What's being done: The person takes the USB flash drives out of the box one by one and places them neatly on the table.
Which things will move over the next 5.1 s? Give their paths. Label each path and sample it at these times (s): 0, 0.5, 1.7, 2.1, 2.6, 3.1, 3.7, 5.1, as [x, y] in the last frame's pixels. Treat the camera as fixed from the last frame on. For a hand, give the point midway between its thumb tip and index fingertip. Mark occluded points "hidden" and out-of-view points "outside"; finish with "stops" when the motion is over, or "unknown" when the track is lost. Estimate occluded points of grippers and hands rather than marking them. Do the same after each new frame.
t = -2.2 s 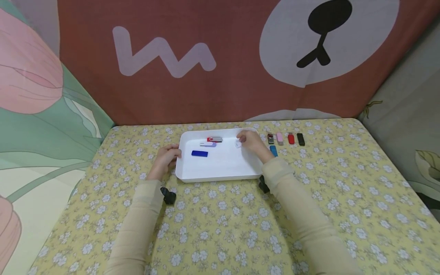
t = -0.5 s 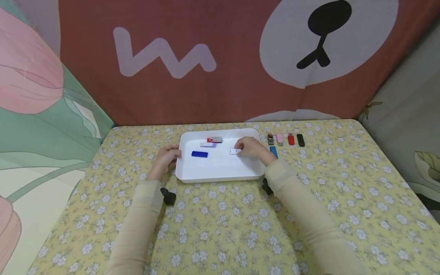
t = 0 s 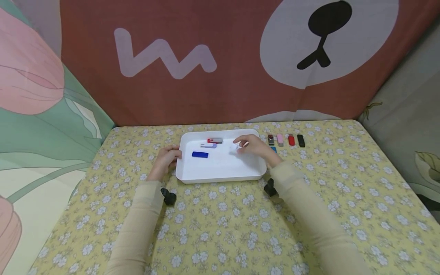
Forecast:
white USB flash drive: [235, 147] [246, 137] [276, 143] [278, 146] [281, 150] [283, 153] stops
right hand: [238, 147] [247, 137] [276, 140] [279, 142] [283, 145] [284, 147] stops

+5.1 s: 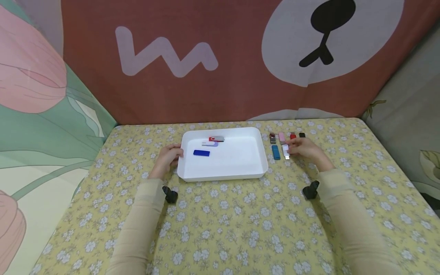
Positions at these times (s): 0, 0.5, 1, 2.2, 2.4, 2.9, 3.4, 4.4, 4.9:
right hand: [288, 147] [288, 147] [287, 140] [237, 139] [230, 142] [220, 148] [217, 150] [213, 155] [213, 156]

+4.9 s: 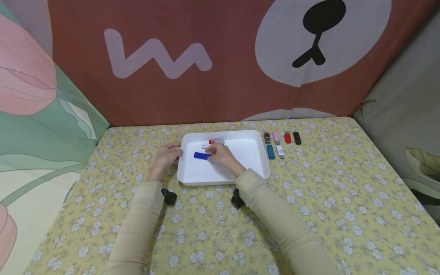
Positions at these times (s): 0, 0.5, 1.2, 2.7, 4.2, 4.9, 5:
dark blue USB flash drive: [201, 156] [202, 156] [204, 152] [223, 141] [267, 136] [283, 141] [284, 142]
right hand: [209, 156] [208, 158] [209, 154] [225, 138] [269, 131] [286, 136] [287, 136]

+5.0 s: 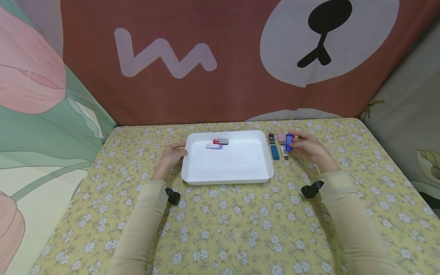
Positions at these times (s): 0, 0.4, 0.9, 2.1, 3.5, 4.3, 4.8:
dark blue USB flash drive: [289, 142] [291, 144] [295, 147] [296, 151] stops
right hand: [292, 137] [295, 139] [298, 143] [298, 147] [298, 148] [300, 144] [286, 131]

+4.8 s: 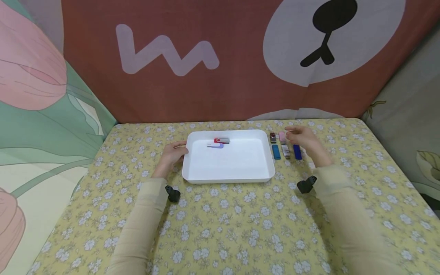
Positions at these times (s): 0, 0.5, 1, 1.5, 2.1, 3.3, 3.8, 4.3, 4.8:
right hand: [288, 131] [255, 130] [236, 136] [227, 140] [222, 143] stops

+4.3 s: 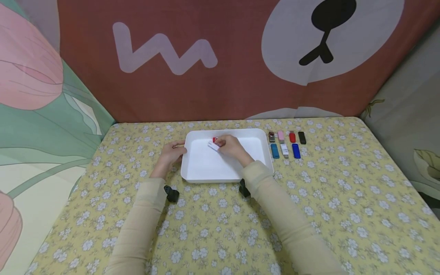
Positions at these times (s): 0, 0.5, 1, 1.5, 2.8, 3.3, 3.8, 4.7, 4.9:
white and lavender USB flash drive: [214, 146] [217, 144] [218, 140] [219, 140] [221, 139] [221, 138] stops
right hand: [218, 147] [220, 145] [222, 142] [222, 140] [222, 137] [223, 136] [224, 136] stops

